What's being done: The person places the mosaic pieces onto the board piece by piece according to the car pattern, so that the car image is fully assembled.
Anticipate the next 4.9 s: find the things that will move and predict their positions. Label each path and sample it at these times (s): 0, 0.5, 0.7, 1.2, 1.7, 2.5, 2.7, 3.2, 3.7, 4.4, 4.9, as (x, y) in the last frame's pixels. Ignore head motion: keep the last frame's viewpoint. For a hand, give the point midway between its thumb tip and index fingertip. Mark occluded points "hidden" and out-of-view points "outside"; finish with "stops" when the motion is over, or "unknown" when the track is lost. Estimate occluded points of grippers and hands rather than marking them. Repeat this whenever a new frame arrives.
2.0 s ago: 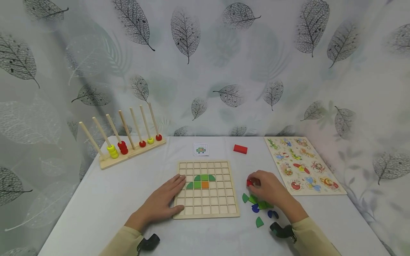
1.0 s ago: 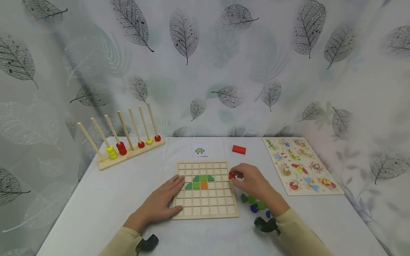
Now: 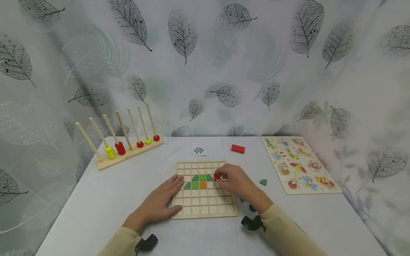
red quarter-circle mosaic piece: (217, 178) (212, 181) (211, 183) stops
right hand: (217, 180) (212, 184) (211, 185) (210, 187) (212, 184) (239, 172) (246, 171) (257, 171) (265, 173) (267, 184) (263, 186)

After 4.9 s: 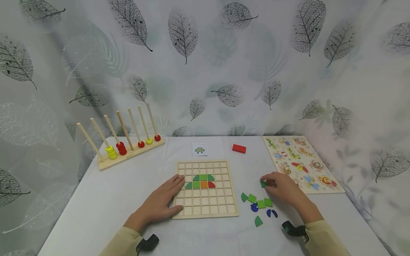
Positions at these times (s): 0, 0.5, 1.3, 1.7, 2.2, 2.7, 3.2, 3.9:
dark green quarter-circle mosaic piece: (264, 184) (262, 184) (260, 181) (257, 178) (252, 176) (247, 177) (241, 176) (231, 177)
right hand: (264, 186) (264, 186) (262, 182) (258, 179) (253, 178) (249, 178) (242, 177) (232, 178)

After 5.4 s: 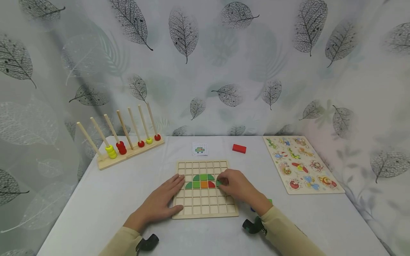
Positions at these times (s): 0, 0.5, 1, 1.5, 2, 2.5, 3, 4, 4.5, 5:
right hand: (219, 185) (220, 185) (219, 185) (219, 184) (231, 176) (240, 178) (244, 186) (245, 200) (243, 197) (242, 196)

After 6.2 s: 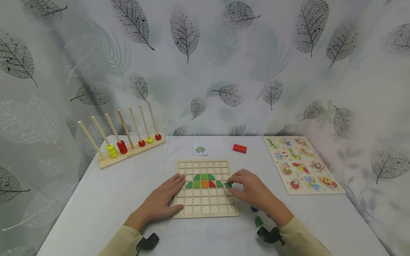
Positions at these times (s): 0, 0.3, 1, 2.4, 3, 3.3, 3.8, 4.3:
dark green quarter-circle mosaic piece: (228, 186) (224, 185) (216, 184) (197, 188) (191, 192) stops
right hand: (229, 189) (226, 188) (217, 188) (197, 191) (193, 194) stops

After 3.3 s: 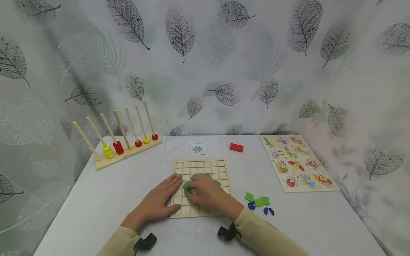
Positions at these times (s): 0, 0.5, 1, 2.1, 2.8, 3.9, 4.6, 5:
right hand: (189, 193) (187, 194) (187, 193) (195, 189) (209, 186) (235, 179) (246, 185) (249, 191)

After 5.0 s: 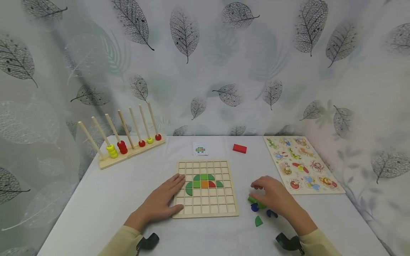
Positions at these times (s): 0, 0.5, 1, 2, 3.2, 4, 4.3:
light green square mosaic piece: (252, 199) (252, 198) (250, 195) (250, 195) (234, 184) (220, 184) (218, 184)
right hand: (252, 193) (253, 200) (251, 199) (251, 198) (236, 187) (223, 187) (219, 187)

